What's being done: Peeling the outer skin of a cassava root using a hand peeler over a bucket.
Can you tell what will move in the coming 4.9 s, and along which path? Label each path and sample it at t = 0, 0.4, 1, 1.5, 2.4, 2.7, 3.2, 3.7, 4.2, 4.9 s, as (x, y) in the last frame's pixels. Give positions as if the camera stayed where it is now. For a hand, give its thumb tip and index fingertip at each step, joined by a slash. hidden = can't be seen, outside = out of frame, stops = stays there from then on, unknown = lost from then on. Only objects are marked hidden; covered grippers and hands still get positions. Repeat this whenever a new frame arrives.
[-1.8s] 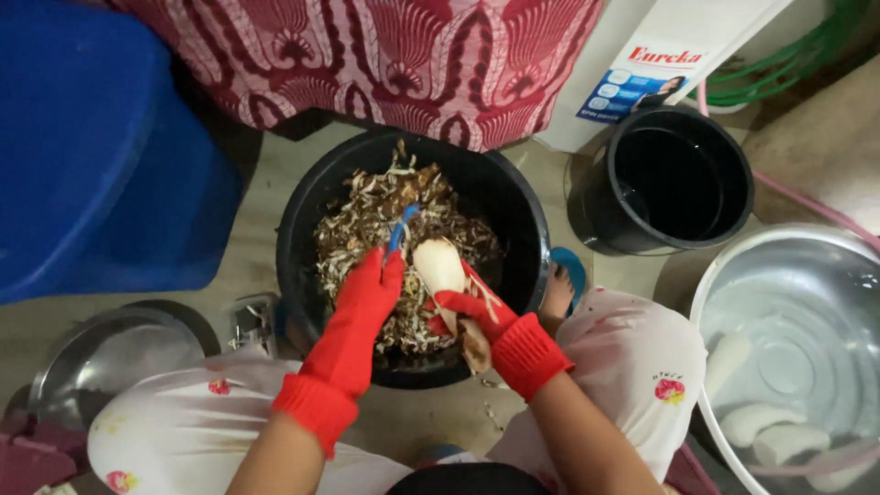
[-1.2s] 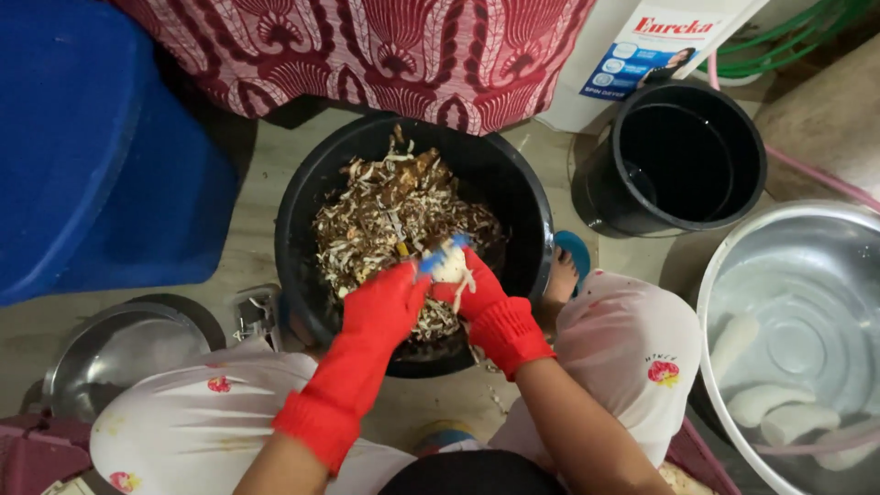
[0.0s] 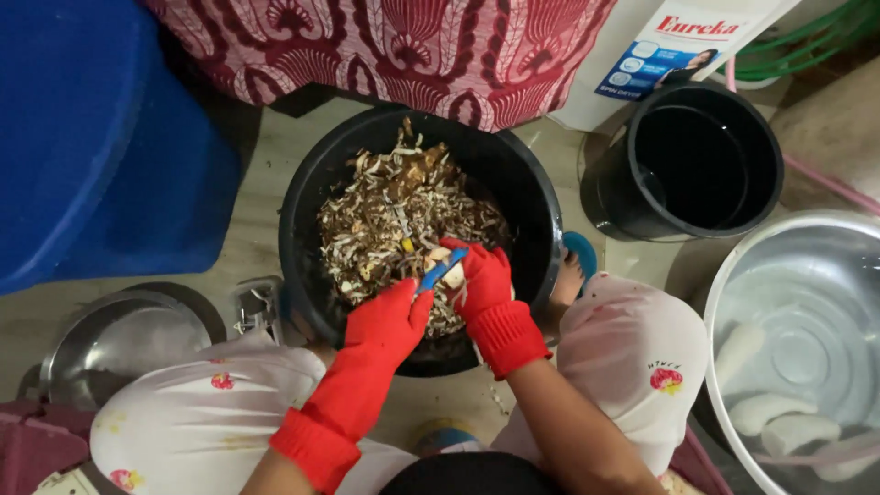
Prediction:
blue hand peeler: (439, 272) (437, 279) (427, 262) (439, 262) (411, 261) (428, 264) (412, 275) (405, 256) (338, 226) (409, 252)
peeled white cassava root: (447, 269) (456, 270) (450, 271) (460, 268) (449, 276) (451, 279) (457, 282) (476, 249) (418, 267) (438, 266)
left hand: (432, 296)/(412, 277) (434, 296)/(418, 290) (430, 281)/(411, 274) (442, 286)/(429, 292) (406, 280)/(397, 274) (424, 284)/(411, 286) (404, 294)/(391, 284) (426, 273)/(407, 266) (360, 223)/(366, 231) (412, 270)/(395, 258)
right hand: (438, 289)/(442, 240) (434, 283)/(444, 242) (428, 287)/(438, 248) (432, 292)/(447, 250) (427, 307)/(440, 253) (441, 293)/(447, 253) (436, 295)/(455, 252) (499, 223)/(473, 226) (435, 284)/(436, 256) (426, 304)/(444, 257)

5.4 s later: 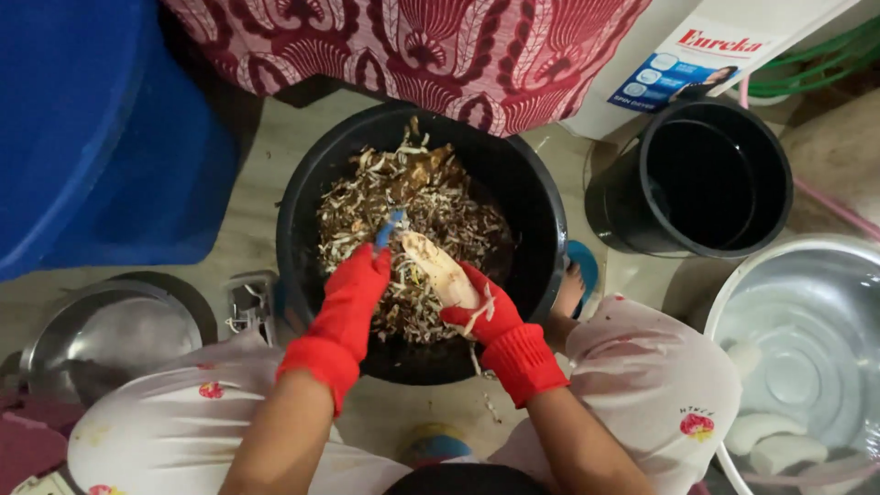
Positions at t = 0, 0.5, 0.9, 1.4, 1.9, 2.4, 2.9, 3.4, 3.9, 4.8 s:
blue hand peeler: (386, 232) (431, 252) (429, 256) (404, 225) (399, 228) (428, 249) (405, 238) (453, 251) stops
peeled white cassava root: (441, 272) (453, 271) (453, 266) (454, 270) (450, 268) (452, 265) (492, 256) (508, 249) (494, 260) (463, 254)
yellow-handled knife: (403, 236) (403, 236) (403, 236) (403, 236) (403, 236) (403, 236) (403, 236) (403, 236) (403, 232) (435, 248)
left hand: (386, 251)/(371, 245) (433, 270)/(412, 259) (428, 278)/(412, 269) (405, 245)/(393, 253) (403, 247)/(385, 244) (429, 269)/(411, 267) (409, 259)/(393, 247) (339, 239)/(344, 234) (406, 250)/(394, 258) (431, 277)/(414, 261)
right hand: (437, 316)/(459, 265) (462, 307)/(470, 250) (455, 301)/(478, 258) (453, 301)/(479, 265) (451, 303)/(473, 262) (451, 301)/(472, 259) (474, 267)/(507, 254) (493, 256)/(524, 256) (483, 269)/(502, 262) (449, 289)/(486, 256)

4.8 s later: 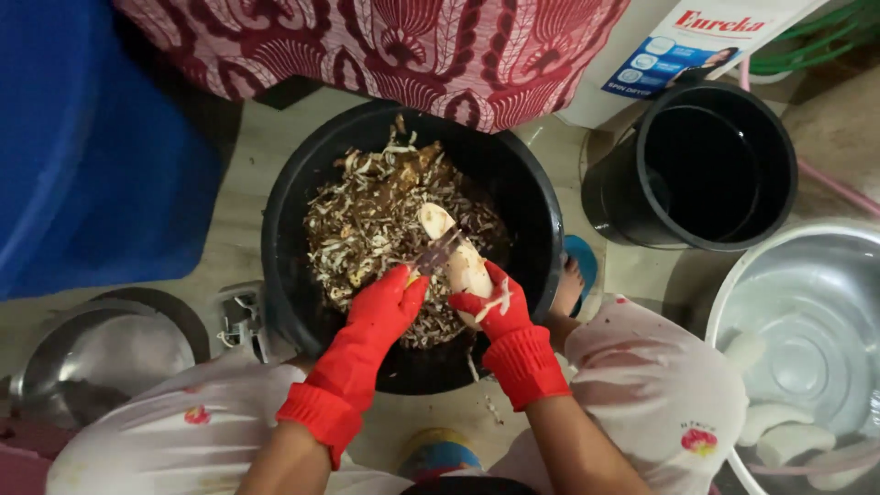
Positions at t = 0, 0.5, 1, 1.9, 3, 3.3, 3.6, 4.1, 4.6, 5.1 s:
peeled white cassava root: (459, 258) (453, 272) (469, 273) (463, 289) (472, 293) (462, 307) (463, 309) (470, 300) (474, 299) (478, 302)
yellow-handled knife: (426, 261) (393, 266) (419, 349) (403, 301) (404, 339) (397, 338) (400, 380) (414, 336) (396, 298) (411, 361)
left hand: (427, 284)/(409, 267) (398, 247)/(380, 239) (421, 303)/(408, 278) (423, 259)/(421, 259) (420, 282)/(408, 268) (410, 276)/(406, 275) (396, 311)/(384, 286) (411, 295)/(408, 290) (418, 269)/(406, 265) (402, 307)/(400, 282)
right hand: (445, 297)/(484, 259) (445, 321)/(481, 271) (457, 313)/(493, 267) (458, 322)/(482, 282) (482, 306)/(472, 276) (470, 323)/(466, 288) (465, 334)/(466, 279) (481, 307)/(474, 287) (492, 303)/(469, 318) (503, 302)/(469, 321)

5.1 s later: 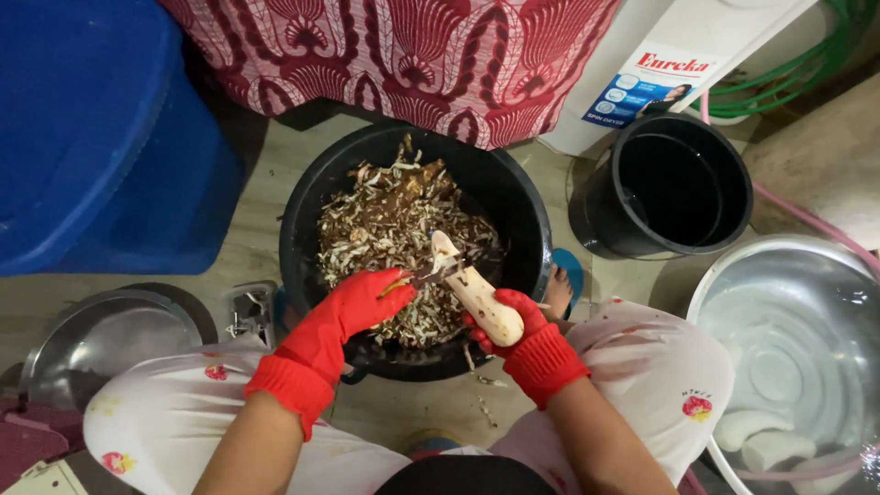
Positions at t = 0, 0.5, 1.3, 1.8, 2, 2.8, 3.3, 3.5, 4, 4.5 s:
peeled white cassava root: (474, 290) (478, 284) (466, 294) (451, 298) (446, 292) (462, 277) (444, 288) (458, 282) (457, 295) (458, 296)
yellow-handled knife: (424, 276) (423, 252) (414, 234) (399, 249) (400, 232) (431, 279) (385, 257) (426, 285) (400, 262) (392, 249)
left hand: (406, 292)/(404, 273) (420, 261)/(419, 270) (415, 249)/(414, 230) (424, 230)/(430, 241) (408, 248)/(401, 253) (429, 306)/(423, 301) (386, 271)/(378, 275) (423, 308)/(412, 290) (403, 285)/(392, 271) (390, 265)/(382, 263)
right hand: (497, 289)/(466, 308) (503, 289)/(470, 303) (496, 303)/(460, 305) (466, 304)/(441, 282) (443, 315)/(444, 270) (472, 264)/(441, 283) (473, 269)/(442, 286) (485, 267)/(452, 287) (471, 275)/(437, 304) (468, 282)/(440, 313)

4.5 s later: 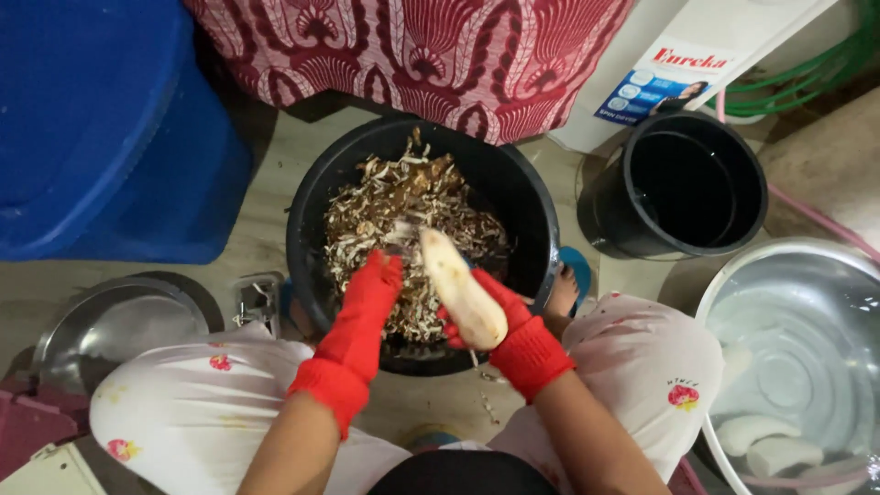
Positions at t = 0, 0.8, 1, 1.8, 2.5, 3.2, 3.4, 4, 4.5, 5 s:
peeled white cassava root: (462, 290) (602, 199) (825, 228) hidden hidden hidden hidden hidden hidden hidden
yellow-handled knife: (396, 242) (389, 272) (381, 289) (477, 332) (426, 269) (407, 313) (430, 328) (433, 318) (442, 327) (432, 320)
left hand: (394, 257)/(386, 256) (389, 261)/(380, 267) (380, 259)/(380, 264) (484, 353)/(472, 331) (441, 279)/(425, 271) (409, 325)/(405, 310) (421, 334)/(421, 312) (426, 332)/(424, 310) (434, 343)/(434, 318) (427, 333)/(424, 311)
right hand: (472, 276)/(443, 307) (608, 193)/(613, 157) (870, 250)/(794, 207) (671, 488)/(689, 462) (544, 296)/(537, 266) (528, 375)/(525, 353) (515, 346)/(524, 331) (543, 250)/(550, 245) (544, 257)/(549, 255) (544, 282)/(546, 284)

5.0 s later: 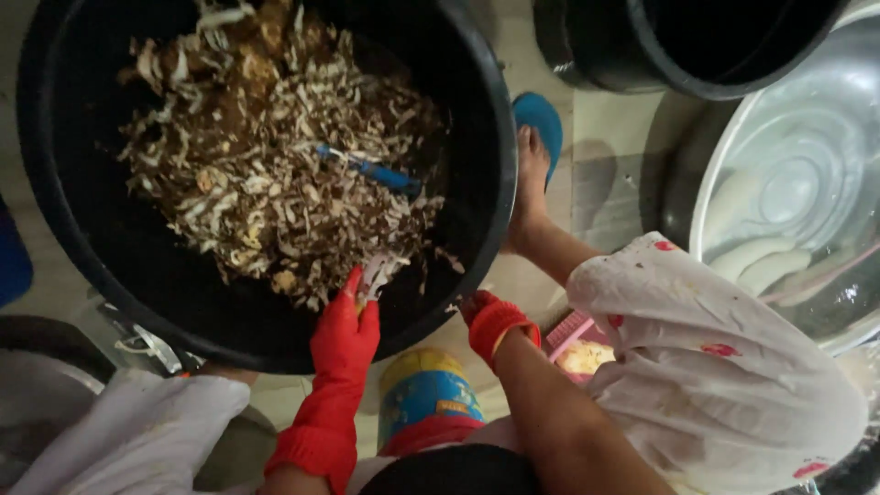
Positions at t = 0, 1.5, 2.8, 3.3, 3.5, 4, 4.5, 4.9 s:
yellow-handled knife: (371, 282) (321, 287) (306, 297) (259, 328) (235, 443) (224, 468) (242, 415) (257, 389)
unpeeled brown cassava root: hidden hidden (350, 262) (341, 302) (345, 364) (343, 376) (343, 358) (350, 335)
left hand: (370, 303)/(357, 273) (300, 243)/(298, 241) (287, 293)/(277, 260) (226, 338)/(185, 275) (214, 451)/(182, 397) (354, 484)/(136, 398) (353, 447)/(180, 321) (342, 427)/(211, 304)
right hand: (507, 205)/(510, 197) (380, 282)/(396, 250) (325, 283)/(359, 221) (344, 379)/(351, 272) (336, 426)/(325, 323) (327, 437)/(323, 322) (323, 417)/(317, 300) (329, 398)/(336, 279)

